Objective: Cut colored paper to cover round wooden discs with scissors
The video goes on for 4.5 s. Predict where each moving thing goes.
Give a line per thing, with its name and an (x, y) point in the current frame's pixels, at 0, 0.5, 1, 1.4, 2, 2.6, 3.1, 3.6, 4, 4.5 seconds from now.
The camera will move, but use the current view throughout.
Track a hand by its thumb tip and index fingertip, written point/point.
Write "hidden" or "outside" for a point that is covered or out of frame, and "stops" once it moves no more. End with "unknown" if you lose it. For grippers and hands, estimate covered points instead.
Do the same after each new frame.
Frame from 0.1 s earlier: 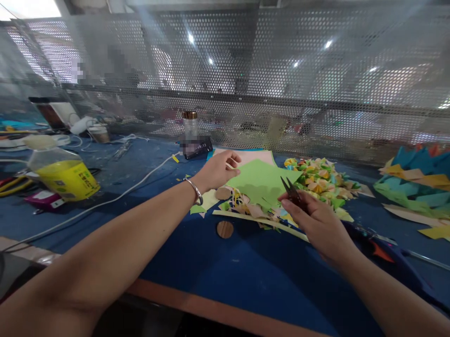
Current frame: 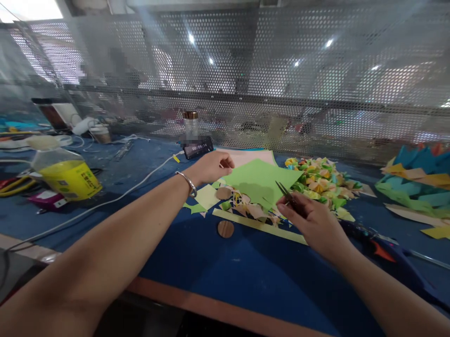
dark scissors: (290, 198) (276, 213) (289, 196) (279, 190) (281, 189) (282, 190) (283, 191) (281, 192) (279, 194) (277, 194)
pale yellow paper square: (207, 197) (207, 197) (206, 198) (205, 199) (233, 171) (258, 198) (253, 196) (252, 188) (252, 190) (252, 192)
left hand: (232, 174)/(233, 172) (227, 190)/(227, 191) unknown
right hand: (277, 205)/(277, 209) (266, 217)/(269, 220) (276, 205)/(279, 212) (267, 195)/(272, 204) (268, 191)/(272, 200) (269, 195)/(273, 205) (275, 191)/(274, 200) (276, 193)/(274, 204) (272, 196)/(278, 212) (272, 196)/(283, 215)

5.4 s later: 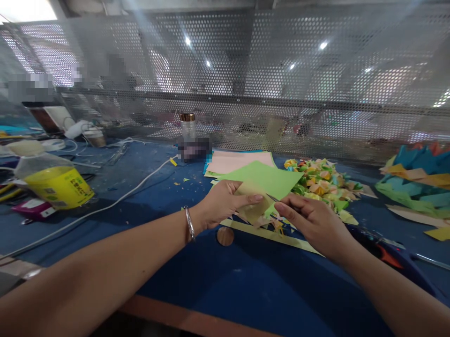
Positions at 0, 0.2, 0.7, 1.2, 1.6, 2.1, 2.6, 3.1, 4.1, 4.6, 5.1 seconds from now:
pale yellow paper square: (252, 202) (251, 203) (251, 204) (252, 208) (253, 211) (254, 215) (254, 208) (256, 206) (260, 221) (260, 222) (258, 214)
left hand: (268, 200)/(264, 201) (268, 201)/(264, 204) (268, 203)/(266, 206) (272, 207)/(268, 208) (274, 209)/(268, 211) (276, 212)/(270, 213) (272, 204)/(268, 204) (267, 200)/(268, 203) (280, 214)/(269, 222) (276, 213)/(268, 220) (269, 204)/(264, 211)

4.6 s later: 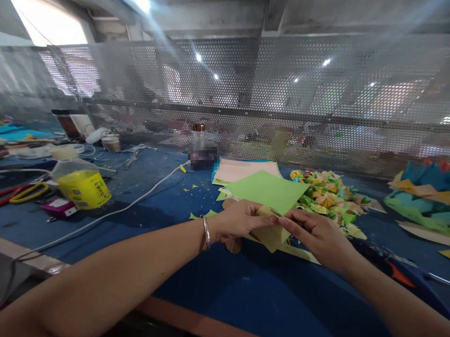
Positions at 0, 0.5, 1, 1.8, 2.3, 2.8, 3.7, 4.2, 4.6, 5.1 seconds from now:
dark scissors: (281, 216) (284, 213) (282, 215) (282, 215) (282, 215) (281, 217) (280, 221) (279, 220) (278, 216) (278, 225)
pale yellow paper square: (269, 230) (268, 221) (271, 226) (274, 229) (273, 231) (274, 235) (277, 241) (274, 240) (257, 229) (223, 207)
left hand: (284, 222)/(276, 229) (277, 213)/(272, 220) (281, 216)/(273, 222) (283, 221)/(278, 228) (282, 220)/(277, 229) (281, 222)/(274, 235) (287, 229)/(262, 239) (285, 230)/(256, 234) (264, 222)/(249, 228) (235, 195)/(236, 190)
right hand: (279, 219)/(286, 235) (280, 217)/(295, 234) (279, 218)/(290, 234) (280, 219)/(290, 236) (280, 219)/(296, 237) (279, 220)/(294, 238) (276, 222)/(289, 239) (275, 221)/(289, 237) (276, 220)/(290, 237) (272, 227)/(288, 241)

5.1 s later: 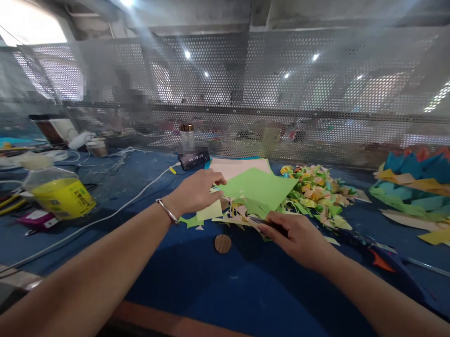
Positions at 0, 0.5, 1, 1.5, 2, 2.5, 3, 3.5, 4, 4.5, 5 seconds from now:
dark scissors: (266, 223) (272, 219) (283, 209) (284, 221) (283, 223) hidden hidden hidden hidden hidden hidden
thin yellow paper sliver: hidden hidden hidden hidden (252, 220) (260, 219) (262, 222) (258, 222) (262, 220) (264, 222) (267, 222)
left hand: (224, 195)/(225, 190) (252, 217)/(259, 208) (257, 233)/(262, 214) (253, 221)/(254, 212) (256, 224)/(251, 226) (271, 213)/(261, 218) (269, 207)/(267, 219) (267, 210)/(264, 218) (265, 216)/(263, 224) (278, 224)/(265, 231) (275, 229)/(267, 232)
right hand: (260, 225)/(276, 238) (263, 224)/(280, 234) (271, 211)/(290, 224) (276, 222)/(286, 227) (276, 225)/(286, 229) (276, 213)/(267, 206) (276, 220)/(264, 217) (269, 221)/(264, 224) (265, 217)/(268, 223) (262, 219)/(268, 220) (262, 220)/(274, 215)

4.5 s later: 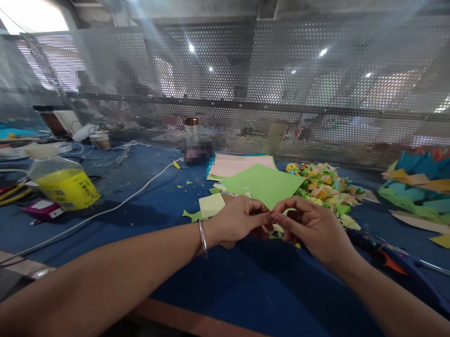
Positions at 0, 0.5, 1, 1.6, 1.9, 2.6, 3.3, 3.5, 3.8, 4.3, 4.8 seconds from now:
thin yellow paper sliver: (271, 218) (275, 218) (273, 219) (273, 219) (274, 217) (272, 217) (272, 215) (272, 216) (271, 219) (270, 210) (265, 204)
left hand: (286, 221)/(272, 227) (283, 226)/(274, 229) (277, 227)/(273, 229) (282, 227)/(272, 227) (281, 226)/(270, 225) (282, 226)/(271, 224) (283, 224)/(268, 207) (278, 225)/(268, 209) (274, 227)/(270, 218) (273, 218)/(267, 212) (268, 208)/(264, 205)
right hand: (270, 215)/(275, 217) (270, 216)/(282, 212) (270, 216)/(280, 210) (269, 216)/(279, 211) (273, 211)/(276, 214) (273, 211)/(275, 218) (273, 213)/(274, 219) (273, 212)/(273, 218) (274, 209)/(276, 216) (297, 215)/(300, 224) (301, 220)/(300, 225)

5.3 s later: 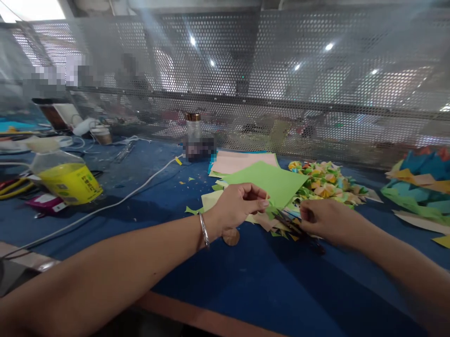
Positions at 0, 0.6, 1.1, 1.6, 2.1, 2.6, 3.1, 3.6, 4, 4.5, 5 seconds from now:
thin yellow paper sliver: (267, 201) (271, 205) (271, 212) (276, 223) (277, 228) (277, 223) (277, 223) (280, 223) (277, 227) stops
slim blue quilling tool: (294, 214) (292, 211) (287, 216) (286, 222) (287, 223) (287, 221) (287, 221) (287, 224) (284, 227) stops
left hand: (270, 206)/(266, 202) (274, 213)/(270, 207) (281, 221)/(276, 212) (288, 210)/(277, 223) (289, 226)/(276, 234) (280, 221)/(276, 225) (284, 227)/(275, 221) (293, 225)/(277, 224) (290, 231)/(277, 230) (286, 236)/(273, 240) (280, 234)/(272, 234)
right hand: (305, 221)/(307, 224) (301, 216)/(293, 212) (294, 216)/(287, 219) (293, 221)/(289, 226) (293, 224)/(289, 230) (294, 223)/(291, 232) (294, 224)/(295, 234) (294, 225)/(293, 235) (291, 227)/(290, 235) stops

